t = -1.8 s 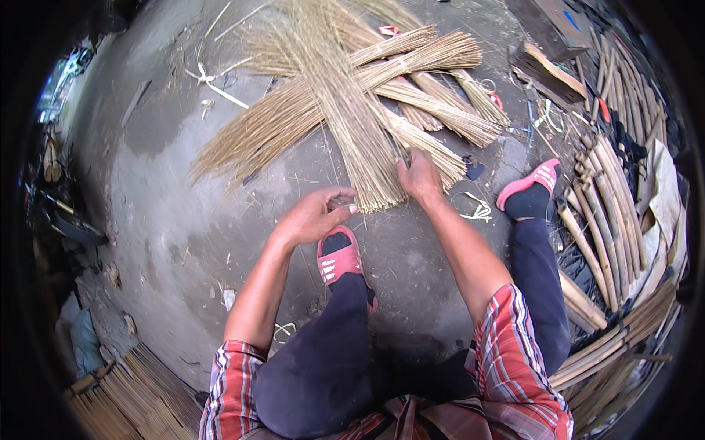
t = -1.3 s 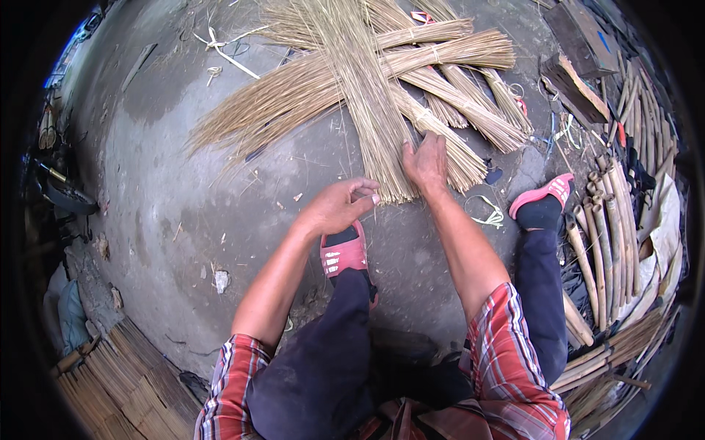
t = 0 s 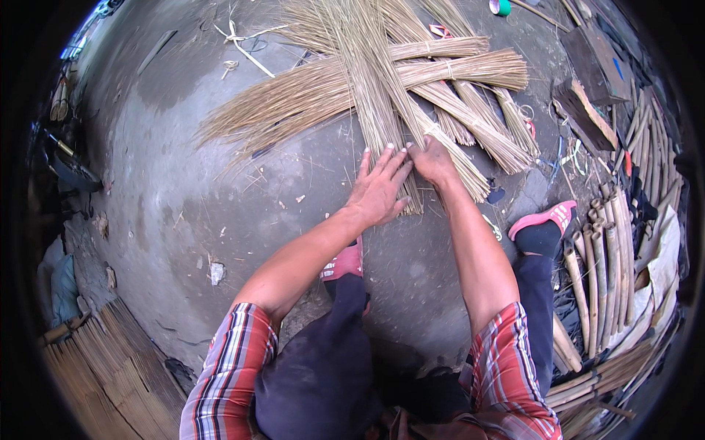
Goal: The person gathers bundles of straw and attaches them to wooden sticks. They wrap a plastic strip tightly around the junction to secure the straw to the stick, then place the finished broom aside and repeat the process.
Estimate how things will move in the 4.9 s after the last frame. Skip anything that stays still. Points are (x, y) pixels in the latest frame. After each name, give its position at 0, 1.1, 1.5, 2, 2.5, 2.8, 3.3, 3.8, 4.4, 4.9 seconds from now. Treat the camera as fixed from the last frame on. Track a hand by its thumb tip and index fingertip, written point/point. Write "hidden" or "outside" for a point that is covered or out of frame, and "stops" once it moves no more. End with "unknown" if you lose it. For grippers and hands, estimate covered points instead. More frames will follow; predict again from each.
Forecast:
small bunch of straw: (374, 115) (184, 117) (219, 108) (306, 87) (628, 221) (589, 296) (578, 307) (618, 360) (339, 323) (477, 110)
gray wooden stick: (560, 359) (560, 359) (560, 359) (560, 359) (560, 359) (560, 359) (554, 358) (599, 399) (446, 312) (445, 204)
left hand: (408, 198)/(410, 164) (256, 133)/(274, 153) (289, 147)/(296, 170) (380, 138)/(393, 169) (490, 227)/(481, 213) (452, 226)/(445, 210) (465, 245)/(456, 221) (508, 252)/(495, 226) outside (254, 138)/(287, 130)
right hand: (409, 143)/(426, 136) (409, 201)/(417, 175) (419, 205)/(419, 190) (376, 221)/(382, 208) (590, 293)/(588, 289) (532, 326)/(524, 329) (529, 311)/(516, 310) (580, 358)/(569, 354) (442, 353)/(453, 331) (491, 273)/(494, 263)

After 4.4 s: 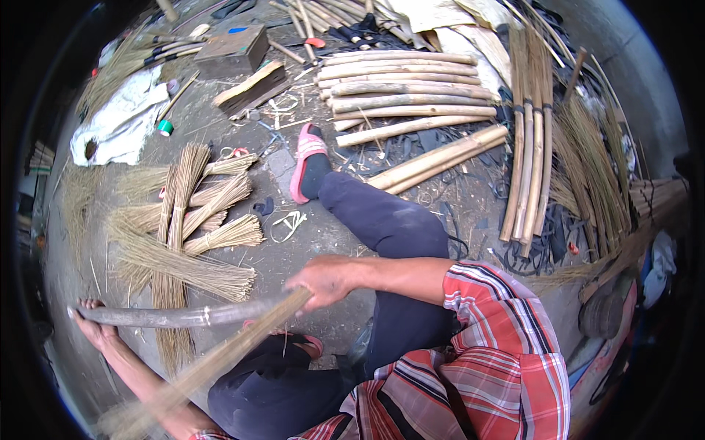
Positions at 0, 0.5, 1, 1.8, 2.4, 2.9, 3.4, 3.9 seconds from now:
small bunch of straw: (209, 363) (159, 242) (140, 367) (161, 390) (263, 356) (281, 349) (278, 348) (284, 309)
gray wooden stick: (187, 317) (221, 267) (134, 337) (137, 352) (230, 251) (253, 238) stops
left hand: (70, 305)/(80, 298) (166, 344)/(173, 326) (162, 363)/(161, 339) (168, 335)/(161, 328) (263, 326)/(246, 316) (288, 311)/(290, 310) (294, 314)/(299, 319) (294, 308)/(298, 308)
right hand: (302, 316)/(300, 298) (256, 257)/(259, 249) (178, 340)/(168, 319) (192, 338)/(178, 330) (260, 310)/(258, 307) (282, 290)/(291, 284) (272, 288)/(277, 296) (269, 288)/(276, 288)

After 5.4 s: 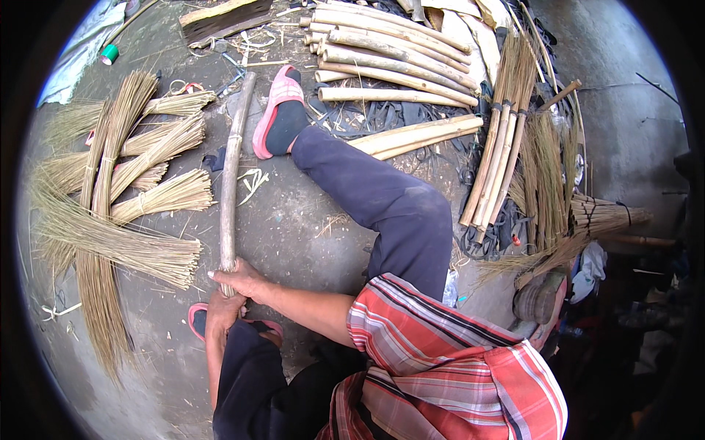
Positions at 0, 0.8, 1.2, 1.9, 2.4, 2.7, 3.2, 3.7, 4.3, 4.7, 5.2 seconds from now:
small bunch of straw: (228, 289) (231, 280) (232, 281) (238, 280) (237, 282) (229, 284) (219, 289) (219, 289) (225, 386) (229, 380) (228, 379)
gray wooden stick: (231, 170) (232, 176) (232, 184) (234, 186) (233, 185) (233, 177) (225, 178) (225, 177) (233, 194) stops
dark plastic strip: hidden hidden hidden hidden hidden hidden (365, 116) (373, 98) (242, 244) (250, 258) (254, 256)
left hand: (244, 294)/(242, 295) (249, 288)/(243, 287) (248, 288)/(235, 285) (251, 290)/(246, 293) (254, 292)/(248, 296) (240, 294)/(235, 296) (231, 294)/(223, 298) (231, 297)/(222, 301) (230, 295)/(225, 296) (225, 292)/(203, 282) (227, 291)/(222, 287)
right hand: (211, 273)/(220, 269) (236, 272)/(233, 266) (233, 274)/(229, 263) (246, 237)/(225, 261) (228, 266)/(228, 271) (223, 250)/(234, 245) (363, 121)/(363, 120) (381, 97)/(380, 99) (245, 253)/(242, 255) (218, 274)/(234, 277) (220, 276)/(234, 282)

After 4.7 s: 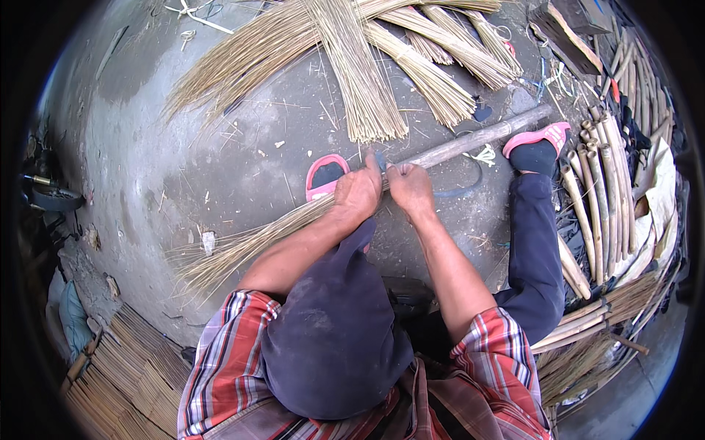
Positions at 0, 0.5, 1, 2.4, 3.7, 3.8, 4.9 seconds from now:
small bunch of straw: (275, 231) (276, 230) (337, 241) (226, 272) (220, 274) (222, 273) (339, 242)
gray wooden stick: (460, 145) (463, 144) (497, 159) (467, 145) (482, 148) (478, 150) (514, 149)
dark plastic strip: (424, 189) (426, 192) (405, 208) (402, 202) (401, 192) (401, 199) (408, 205)
left hand: (370, 180)/(362, 152) (373, 182)/(370, 174) (402, 226)/(396, 216) (383, 195)/(377, 183) (394, 205)/(389, 195) (393, 206)/(388, 194) (413, 227)/(408, 218)
right hand: (389, 167)/(393, 183) (390, 170)/(390, 185) (410, 209)/(412, 212) (418, 219)/(414, 233) (409, 186)/(401, 204) (410, 195)/(402, 211) (422, 215)/(425, 218)

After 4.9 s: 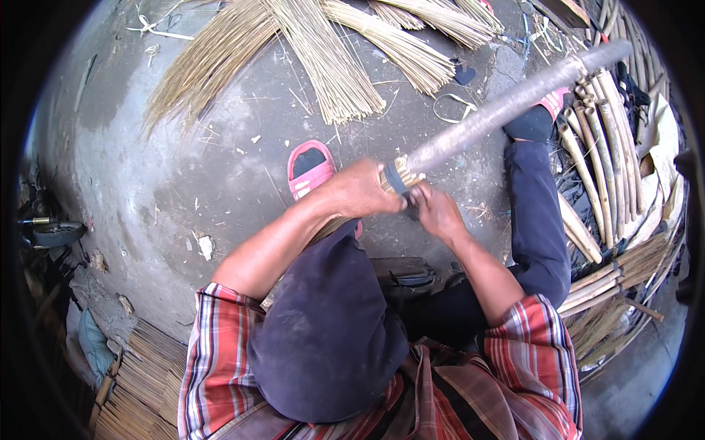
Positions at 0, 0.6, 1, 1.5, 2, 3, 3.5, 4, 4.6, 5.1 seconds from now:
small bunch of straw: (325, 231) (232, 258) (225, 273) (259, 238) (260, 230) (219, 287) (255, 246) (261, 232) (322, 230) (259, 233)
gray wooden stick: (501, 110) (470, 118) (459, 121) (457, 116) (457, 109) (464, 113) (459, 122) (455, 117) (516, 134) (475, 116)
dark plastic strip: (397, 181) (372, 146) (382, 184) (379, 165) (380, 175) (376, 160) (381, 170) (369, 172) (392, 191) (376, 153)
left hand: (400, 206)/(395, 197) (385, 187)/(369, 175) (391, 184)/(377, 166) (375, 172)/(358, 155) (366, 171)/(359, 163) (384, 186)/(368, 168) (382, 180)/(363, 161) (362, 173)/(356, 166) (403, 217)/(394, 210) (375, 177)/(363, 157)
right hand: (413, 191)/(416, 194) (374, 145)/(382, 162) (400, 180)/(395, 194) (391, 172)/(381, 183) (396, 195)/(395, 211) (388, 146)/(396, 159) (393, 175)/(387, 191) (379, 193)/(380, 207) (403, 175)/(402, 172) (382, 127)/(380, 145)

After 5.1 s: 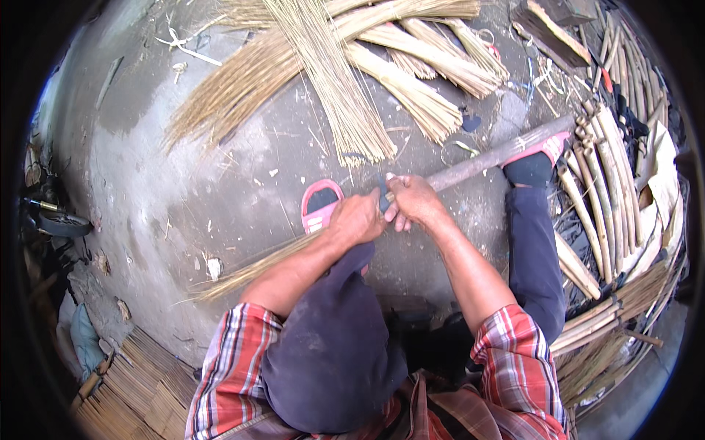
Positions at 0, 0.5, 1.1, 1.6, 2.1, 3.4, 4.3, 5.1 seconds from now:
small bunch of straw: (270, 262) (224, 296) (262, 276) (251, 284) (340, 252) (333, 254) (345, 235) outside
gray wooden stick: (479, 163) (464, 164) (462, 159) (461, 155) (465, 159) (465, 158) (464, 159) (529, 203)
dark plastic strip: (386, 196) (387, 210) (387, 207) (394, 224) (397, 214) (391, 209) (393, 212) (447, 68)
left hand: (383, 218)/(373, 198) (385, 225)/(374, 220) (385, 219)/(368, 208) (384, 208)/(366, 204) (395, 200)/(400, 226) (397, 214)/(383, 206) (400, 205)/(393, 211) (490, 163)/(587, 123)
right hand: (392, 172)/(390, 189) (399, 226)/(397, 229) (397, 213)/(393, 225) (415, 272)/(421, 291) (398, 216)/(398, 216) (397, 227)/(401, 225) (410, 222)/(417, 212) (567, 286)/(575, 286)

